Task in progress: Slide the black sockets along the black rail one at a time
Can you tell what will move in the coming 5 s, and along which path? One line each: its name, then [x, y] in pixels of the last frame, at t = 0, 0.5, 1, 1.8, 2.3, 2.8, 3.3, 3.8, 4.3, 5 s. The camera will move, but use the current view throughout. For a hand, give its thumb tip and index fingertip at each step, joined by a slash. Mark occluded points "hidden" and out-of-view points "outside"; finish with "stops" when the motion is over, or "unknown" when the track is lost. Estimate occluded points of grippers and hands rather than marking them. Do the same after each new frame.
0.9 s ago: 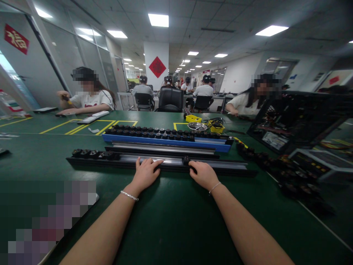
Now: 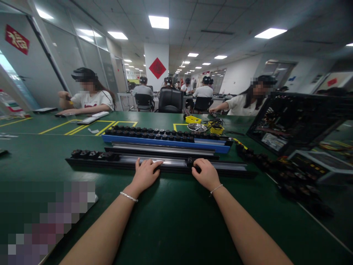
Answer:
black socket: [190, 162] [193, 161] [193, 160] [194, 160] [195, 161] [197, 161] [197, 161] [198, 161] stops
right hand: [194, 167]/[193, 166] [189, 162]/[191, 159] [190, 162]/[191, 159] [190, 161]/[191, 159] [193, 162]/[193, 161] [194, 162]/[194, 161] [195, 162]/[195, 160] [196, 162]/[196, 160] [197, 162]/[198, 158] [198, 162]/[200, 156]

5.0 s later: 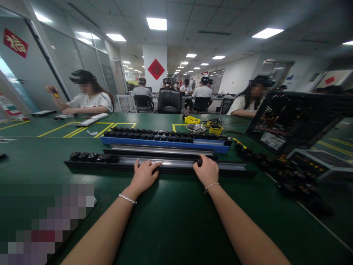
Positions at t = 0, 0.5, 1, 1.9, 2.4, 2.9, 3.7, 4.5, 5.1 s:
black socket: [200, 162] [201, 162] [203, 162] [206, 162] [210, 162] [213, 162] [215, 162] [217, 163] [220, 162]
right hand: [198, 163]/[199, 157] [200, 163]/[201, 156] [202, 163]/[203, 156] [205, 163]/[205, 156] [208, 163]/[209, 156] [210, 164]/[212, 157] [213, 164]/[214, 156] [215, 164]/[216, 156] [218, 164]/[219, 156]

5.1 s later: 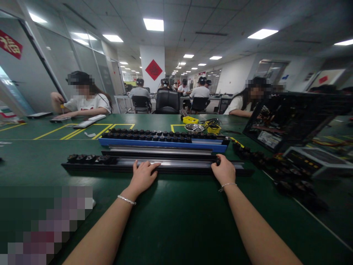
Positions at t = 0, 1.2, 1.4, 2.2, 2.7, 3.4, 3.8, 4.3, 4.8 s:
black socket: [218, 161] [223, 162] [224, 162] [227, 162] [228, 162] [232, 162] [233, 162] [235, 162] [236, 162]
right hand: [216, 164]/[217, 156] [222, 163]/[222, 155] [222, 164]/[223, 156] [225, 164]/[226, 155] [227, 164]/[228, 155] [230, 164]/[232, 155] [231, 164]/[233, 155] [233, 164]/[235, 155] [233, 164]/[236, 156]

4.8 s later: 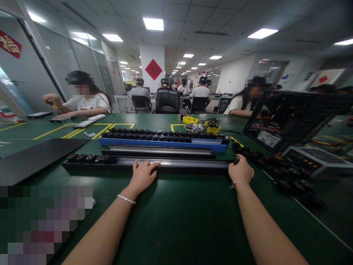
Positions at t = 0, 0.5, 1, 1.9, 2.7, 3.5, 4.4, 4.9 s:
black socket: [236, 161] [237, 162] [242, 162] [247, 163] [252, 164] [260, 166] hidden hidden
left hand: [155, 170]/[159, 164] [155, 170]/[160, 164] [155, 170]/[159, 164] [155, 170]/[159, 164] [155, 171]/[159, 164] [155, 170]/[159, 164] [134, 158]/[129, 152] [122, 161]/[114, 157]
right hand: [233, 163]/[236, 155] [233, 163]/[235, 157] [235, 163]/[239, 157] [241, 164]/[245, 158] [245, 164]/[250, 161] [254, 166]/[259, 162] [251, 163]/[250, 153] [232, 163]/[229, 159]

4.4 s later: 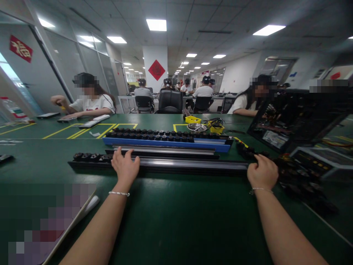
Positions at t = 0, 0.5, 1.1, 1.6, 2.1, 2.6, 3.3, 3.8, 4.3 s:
black socket: [117, 159] [118, 160] [118, 160] [119, 161] [120, 159] [122, 158] [126, 158] [127, 158] [133, 159]
left hand: [137, 157]/[132, 151] [125, 161]/[117, 157] [124, 160]/[120, 158] [125, 161]/[123, 158] [125, 161]/[125, 158] [127, 162]/[129, 159] [129, 161]/[130, 157] [132, 161]/[132, 157] [136, 162]/[138, 158]
right hand: [255, 164]/[254, 154] [236, 163]/[233, 160] [237, 163]/[233, 160] [237, 164]/[233, 160] [225, 163]/[223, 158] [199, 164]/[205, 158] [188, 168]/[188, 160] stops

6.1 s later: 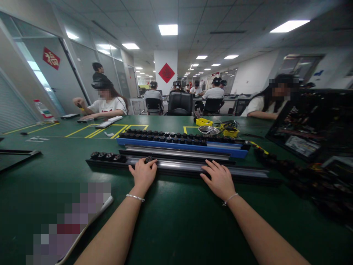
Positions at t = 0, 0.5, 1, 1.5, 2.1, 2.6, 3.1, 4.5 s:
black socket: [149, 160] [151, 160] [152, 160] [154, 160] [156, 160] [156, 160] [157, 160] [164, 162]

